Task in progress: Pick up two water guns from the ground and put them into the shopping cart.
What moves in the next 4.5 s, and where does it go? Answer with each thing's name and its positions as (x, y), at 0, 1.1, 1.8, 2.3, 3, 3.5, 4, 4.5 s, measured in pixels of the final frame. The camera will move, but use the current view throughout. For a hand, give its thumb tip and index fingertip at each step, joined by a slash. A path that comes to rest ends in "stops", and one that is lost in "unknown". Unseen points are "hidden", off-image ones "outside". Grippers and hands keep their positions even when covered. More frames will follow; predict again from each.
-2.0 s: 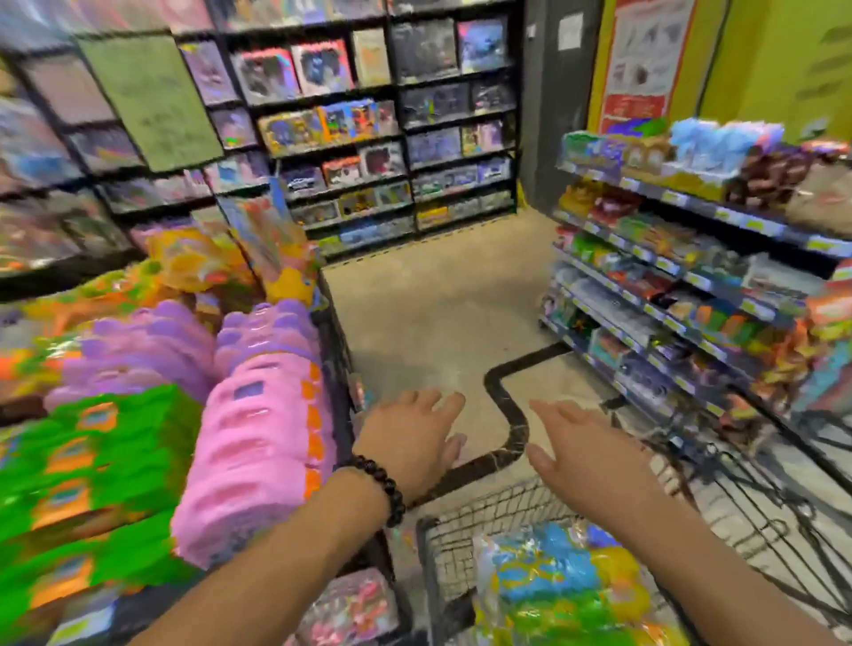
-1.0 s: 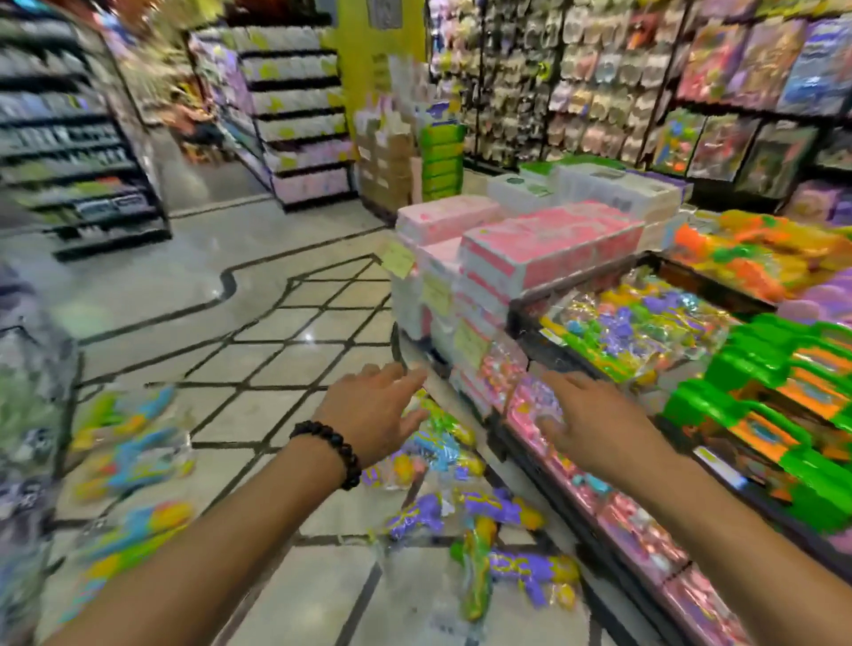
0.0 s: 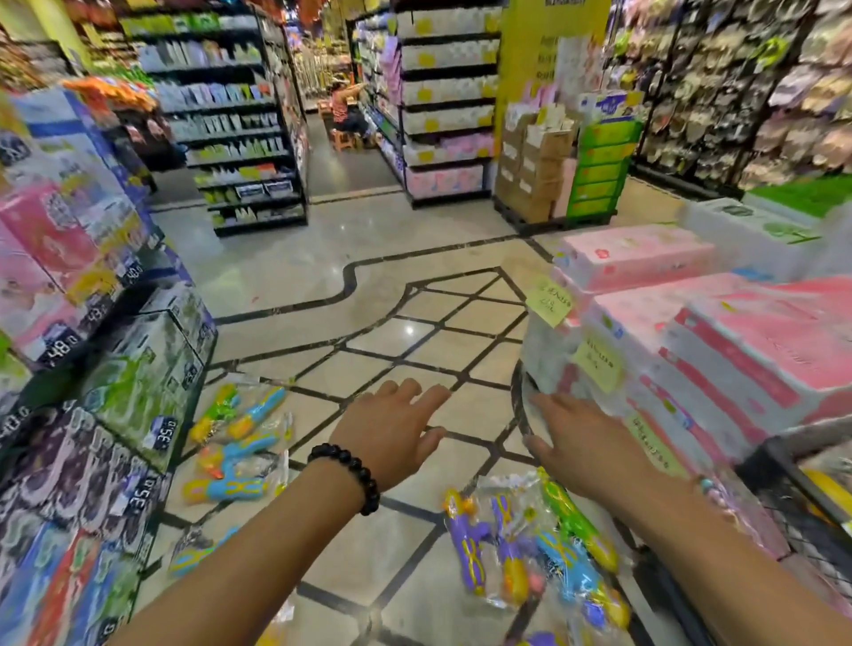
purple and yellow water gun with pink bird: (507, 546) (507, 546) (507, 546) (507, 546) (507, 546) (507, 546) (507, 546) (504, 524)
purple and yellow water gun with yellow duck: (463, 542) (463, 542) (463, 542) (463, 542) (463, 542) (463, 542) (463, 542) (451, 522)
left hand: (445, 429)/(446, 390) (504, 276)/(522, 265) (611, 312)/(640, 316) (560, 357)/(582, 369) (504, 432)/(518, 446) (491, 480)/(500, 496) (487, 509)/(502, 529) (482, 490)/(500, 508)
right hand: (527, 437)/(532, 398) (534, 302)/(557, 291) (605, 350)/(638, 361) (525, 379)/(544, 402) (476, 449)/(483, 472) (473, 500)/(476, 522) (471, 521)/(473, 548) (465, 504)/(469, 532)

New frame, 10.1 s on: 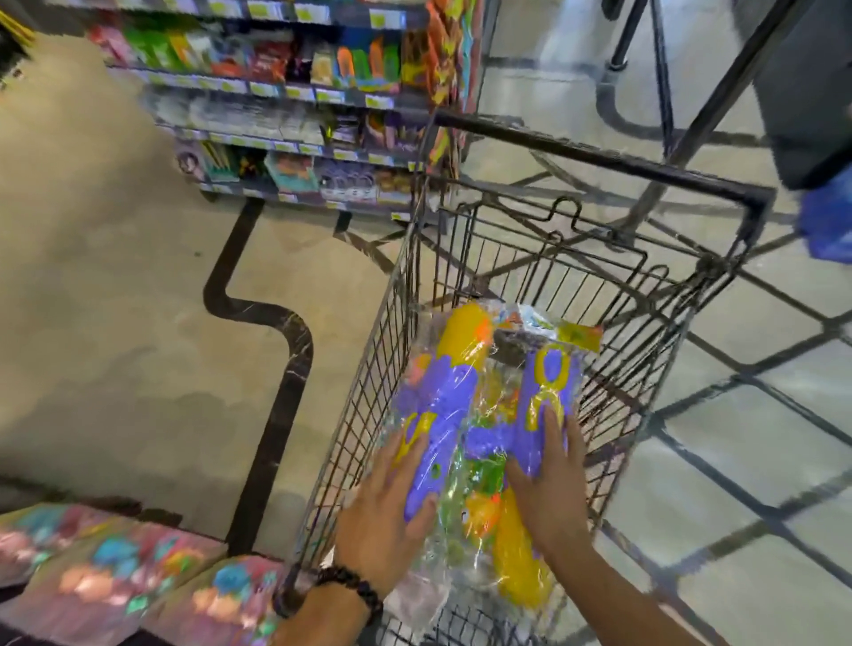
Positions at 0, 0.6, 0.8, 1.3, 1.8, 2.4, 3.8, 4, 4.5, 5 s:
purple and yellow water gun with pink bird: (445, 406) (494, 409) (498, 419) (499, 419) (494, 426) (494, 426) hidden hidden hidden hidden
left hand: (436, 495)/(426, 434) (482, 477)/(481, 431) (489, 501)/(488, 449) (494, 492)/(496, 449) (485, 444)/(476, 396) (403, 302)/(373, 195) unknown
right hand: (510, 460)/(548, 405) (512, 454)/(551, 421) (516, 458)/(548, 424) (516, 462)/(547, 430) (502, 434)/(523, 390) (464, 298)/(475, 180) unknown

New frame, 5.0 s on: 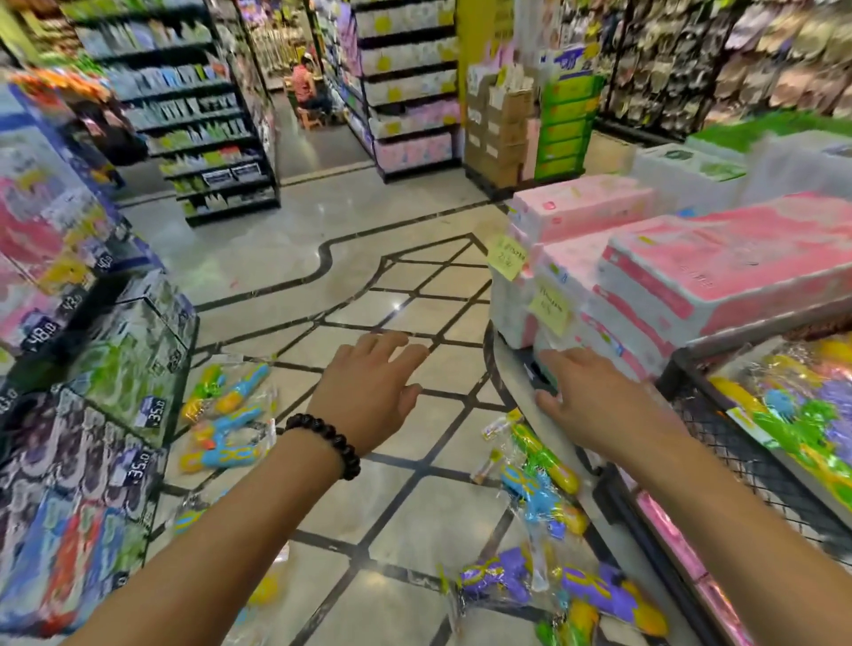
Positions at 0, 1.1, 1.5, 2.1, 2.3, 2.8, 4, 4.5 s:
left hand: (415, 388)/(419, 351) (386, 253)/(397, 238) (476, 194)/(490, 183) (588, 243)/(609, 238) (603, 260)/(623, 260) (581, 314)/(596, 322) (525, 435)/(540, 447) (525, 455)/(549, 464)
right hand: (534, 388)/(539, 354) (450, 268)/(467, 255) (527, 224)/(547, 215) (621, 286)/(653, 286) (620, 300)/(647, 319) (559, 344)/(585, 356) (522, 460)/(540, 471) (523, 476)/(546, 493)

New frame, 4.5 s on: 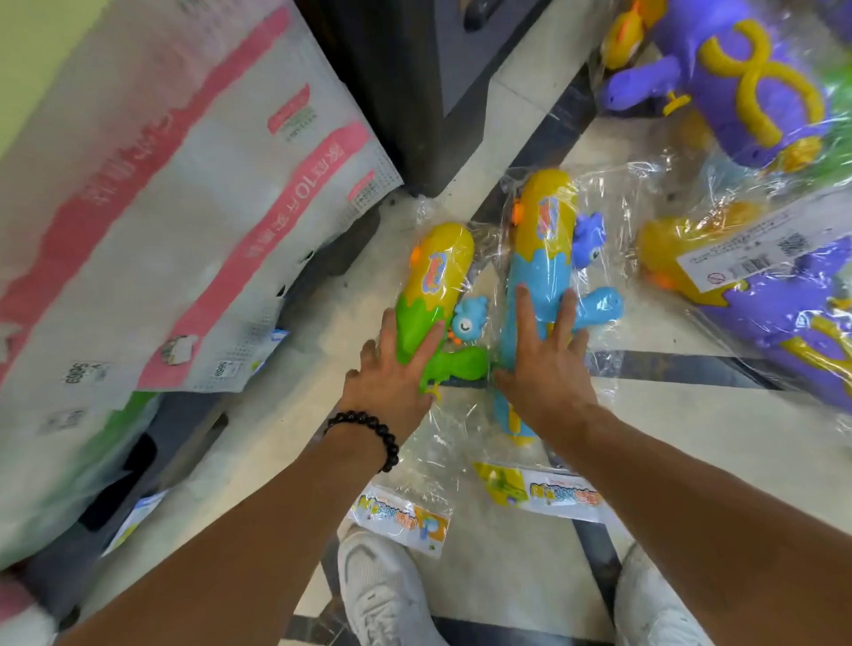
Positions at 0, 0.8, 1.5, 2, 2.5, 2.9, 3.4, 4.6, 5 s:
green and yellow water gun: (417, 340) (430, 453) hidden hidden hidden hidden hidden hidden hidden
blue and yellow water gun: (537, 296) (632, 379) hidden hidden hidden hidden hidden hidden hidden
left hand: (439, 392)/(437, 316) (472, 491)/(453, 362) unknown
right hand: (506, 370)/(528, 287) (578, 463)/(653, 332) unknown

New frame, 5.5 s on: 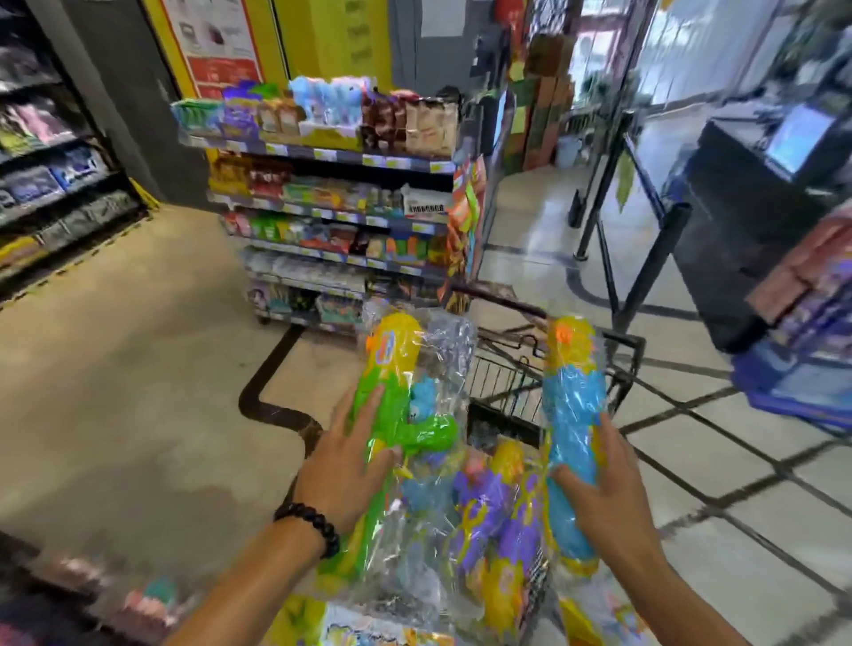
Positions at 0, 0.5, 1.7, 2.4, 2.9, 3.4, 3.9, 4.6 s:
green and yellow water gun: (377, 440) (415, 439) (421, 465) (417, 444) (414, 411) (414, 411) hidden hidden
blue and yellow water gun: (574, 442) (511, 453) (454, 458) (447, 449) (448, 456) (448, 456) (448, 456) hidden
left hand: (400, 444)/(379, 381) (431, 447)/(424, 401) (422, 475)/(426, 444) (423, 459)/(424, 431) (428, 421)/(430, 387) (417, 391)/(413, 353) (344, 541)/(305, 494) unknown
right hand: (552, 468)/(593, 413) (495, 478)/(523, 440) (433, 487)/(457, 455) (431, 473)/(453, 447) (438, 437)/(454, 406) (437, 397)/(438, 354) (378, 501)/(348, 451) unknown

